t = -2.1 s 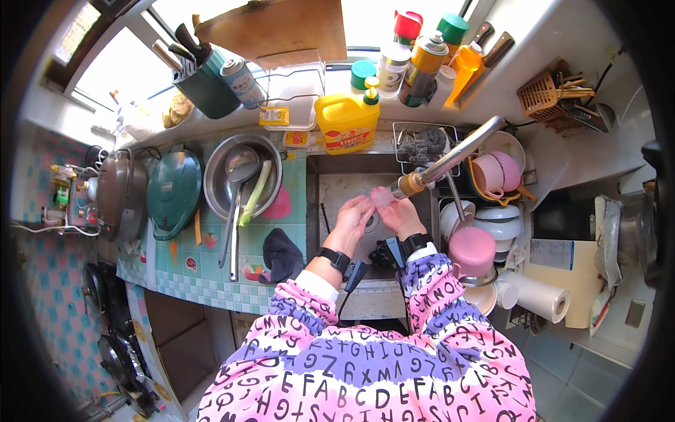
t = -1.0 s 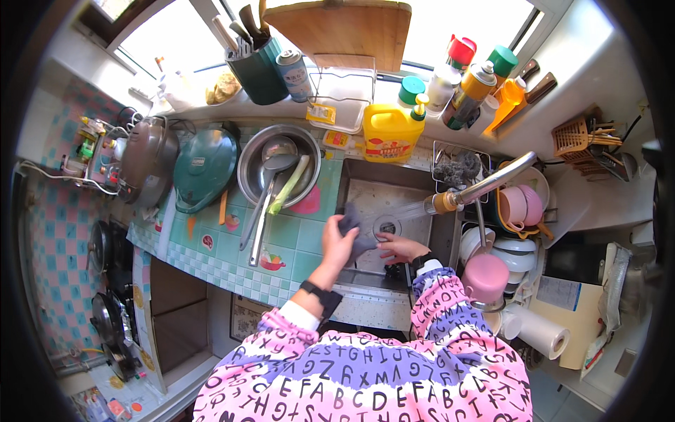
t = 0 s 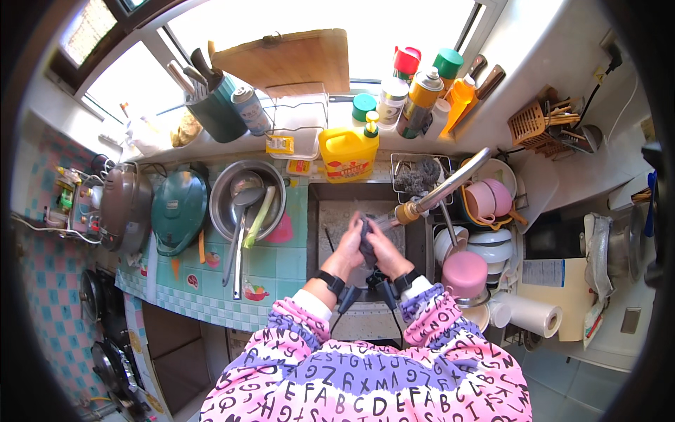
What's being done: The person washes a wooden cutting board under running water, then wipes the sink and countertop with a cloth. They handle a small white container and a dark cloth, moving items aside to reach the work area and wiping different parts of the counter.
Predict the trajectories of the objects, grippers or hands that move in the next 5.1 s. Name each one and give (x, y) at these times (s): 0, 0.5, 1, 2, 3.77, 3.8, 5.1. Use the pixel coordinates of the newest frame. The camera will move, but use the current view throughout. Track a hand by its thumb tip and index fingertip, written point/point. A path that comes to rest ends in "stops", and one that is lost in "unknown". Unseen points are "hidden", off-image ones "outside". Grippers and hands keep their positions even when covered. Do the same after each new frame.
dark gray-purple cloth: (367, 241) (368, 233) (374, 229) (367, 236) (379, 238) (378, 238) (355, 250)
left hand: (364, 223)/(362, 214) (363, 214)/(367, 209) (358, 227)/(363, 232) (367, 224)/(364, 214) (386, 242)/(381, 229) (387, 246)/(380, 230) (362, 249)/(362, 252)
right hand: (366, 232)/(364, 219) (372, 231)/(366, 223) (382, 225)/(381, 217) (375, 225)/(372, 216) (386, 220)/(378, 219) (384, 221)/(376, 220) (401, 216)/(405, 209)

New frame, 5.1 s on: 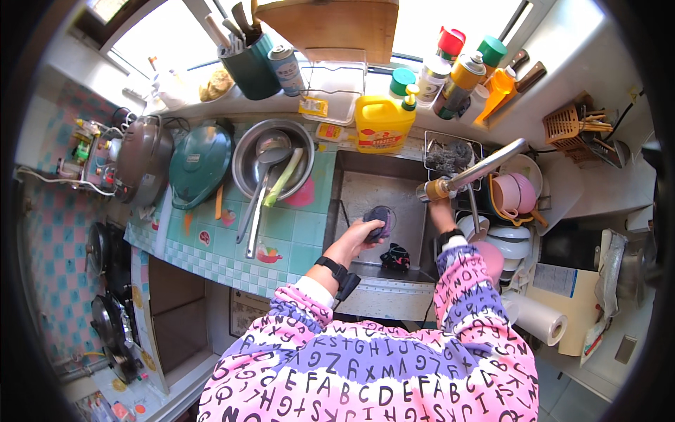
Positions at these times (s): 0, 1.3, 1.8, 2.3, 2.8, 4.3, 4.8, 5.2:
dark gray-purple cloth: (377, 223) (373, 236) (357, 247) (369, 267) (329, 281) (285, 255) (245, 253) (313, 216)
left hand: (383, 223)/(382, 227) (380, 252)/(375, 235) (349, 234)/(354, 230) (354, 255)/(350, 236) (316, 290)/(307, 271) (223, 265)/(227, 259) (220, 263)/(224, 257) (226, 239)/(230, 232)
right hand: (425, 197)/(430, 191) (382, 234)/(392, 224) (377, 261)/(382, 246) (374, 268)/(380, 262) (337, 306)/(338, 283) (304, 263)/(305, 251) (255, 281)/(249, 270) (311, 217)/(309, 204)

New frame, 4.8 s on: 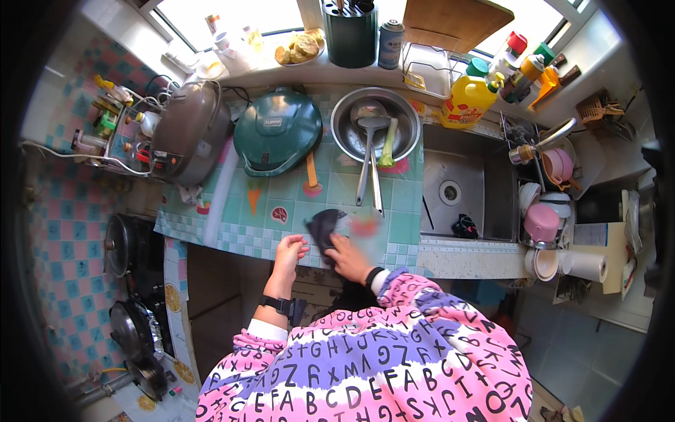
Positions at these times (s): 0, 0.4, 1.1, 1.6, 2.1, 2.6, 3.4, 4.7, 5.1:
dark gray-purple cloth: (326, 230) (399, 187) (408, 184) (374, 198) (353, 165) (366, 123) (411, 129) (456, 155) (385, 173)
steel bowl with utensils and leek: (376, 126) (376, 126) (375, 125) (364, 110) (284, 100) (285, 101) (366, 117) (355, 117) (353, 119)
left hand: (300, 242)/(302, 236) (316, 212)/(318, 204) (354, 154)/(356, 152) (333, 147)/(336, 142) (254, 153)/(257, 150) (252, 157)/(254, 154) (329, 157)/(332, 153) (329, 168)/(345, 179) (340, 170)/(350, 180)
right hand: (339, 260)/(332, 248) (398, 188)/(394, 176) (417, 196)/(411, 183) (386, 209)/(375, 191) (350, 186)/(345, 168) (370, 146)/(368, 128) (405, 151)/(403, 136) (471, 158)/(463, 148) (423, 149)/(430, 139)

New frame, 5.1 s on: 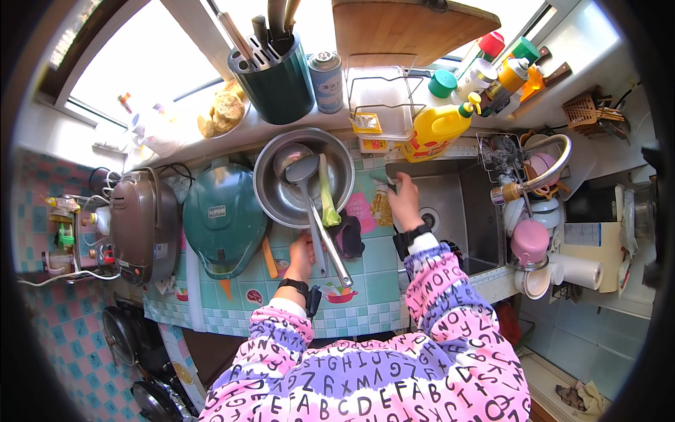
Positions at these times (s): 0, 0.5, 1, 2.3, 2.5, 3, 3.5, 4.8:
dark gray-purple cloth: (349, 235) (349, 235) (349, 235) (349, 235) (349, 235) (349, 235) (349, 235) (376, 159)
small yellow clip: hidden hidden hidden (358, 152) (359, 157) (362, 167) (397, 121) (400, 117)
right hand: (390, 191)/(396, 176) (390, 181)/(392, 166) (388, 191)/(392, 175) (355, 156)/(357, 145) (359, 160)/(358, 144) (373, 174)/(371, 167) (396, 140)/(406, 133) (386, 169)/(382, 154)

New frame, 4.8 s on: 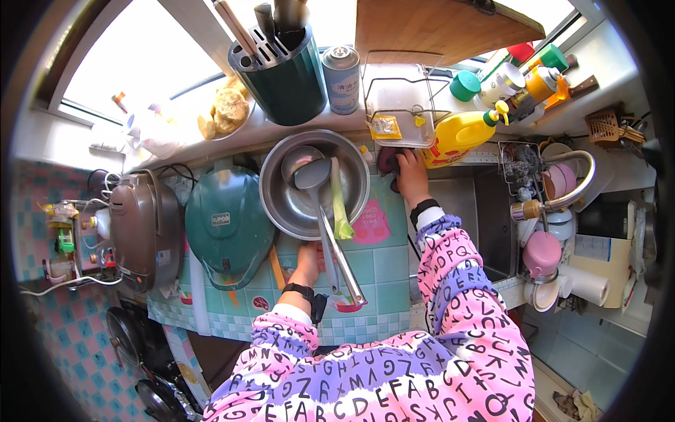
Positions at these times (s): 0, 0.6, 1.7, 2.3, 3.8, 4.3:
dark gray-purple cloth: (390, 162) (411, 232) (293, 309) (261, 298) (236, 236) (224, 274)
roll of white plastic bags: (199, 292) (199, 292) (199, 292) (199, 292) (186, 316) (157, 328)
left hand: (315, 233)/(328, 247) (315, 228)/(328, 239) (216, 355)/(223, 350) (199, 356)/(203, 352) (201, 315)/(199, 299) (164, 327)/(163, 320)
right hand: (400, 172)/(397, 156) (413, 247)/(409, 232) (307, 326)/(292, 322) (269, 321)/(256, 311) (232, 260)/(226, 244) (222, 280)/(213, 271)

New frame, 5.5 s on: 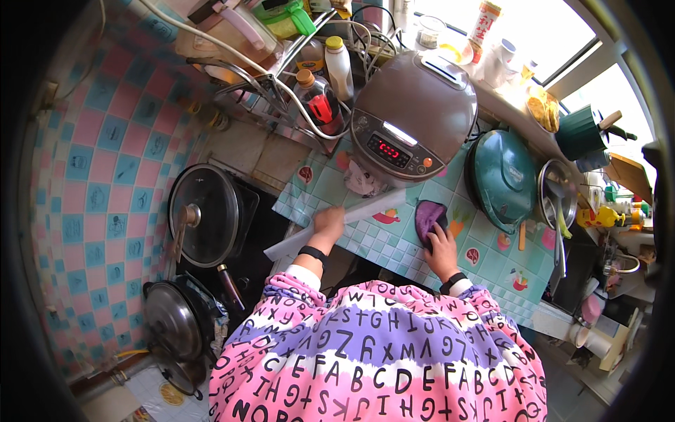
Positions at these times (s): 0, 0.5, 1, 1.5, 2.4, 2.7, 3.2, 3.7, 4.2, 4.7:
dark gray-purple cloth: (429, 220) (429, 220) (429, 221) (429, 222) (405, 206) (501, 250) (371, 230) (517, 283) (453, 235) (447, 230)
roll of white plastic bags: (337, 223) (332, 230) (332, 226) (348, 210) (308, 192) (319, 178) (316, 179) (371, 187) (391, 198) (360, 192)
crumpled white wrapper: (364, 180) (364, 180) (364, 180) (357, 181) (271, 193) (283, 176) (280, 175) (327, 168) (343, 177) (308, 175)
left hand: (336, 220)/(338, 216) (338, 223)/(340, 219) (341, 220)/(341, 219) (361, 201)/(364, 196) (277, 221)/(278, 211) (284, 207)/(285, 196) (276, 209)/(278, 195) (319, 208)/(324, 192) (334, 216)/(342, 199) (306, 214)/(309, 199)
right hand: (430, 250)/(431, 235) (430, 246)/(430, 231) (431, 247)/(430, 232) (430, 250)/(430, 235) (395, 221)/(394, 204) (492, 247)/(502, 242) (358, 251)/(353, 239) (511, 274)/(516, 270) (435, 243)/(435, 235) (431, 234)/(430, 229)

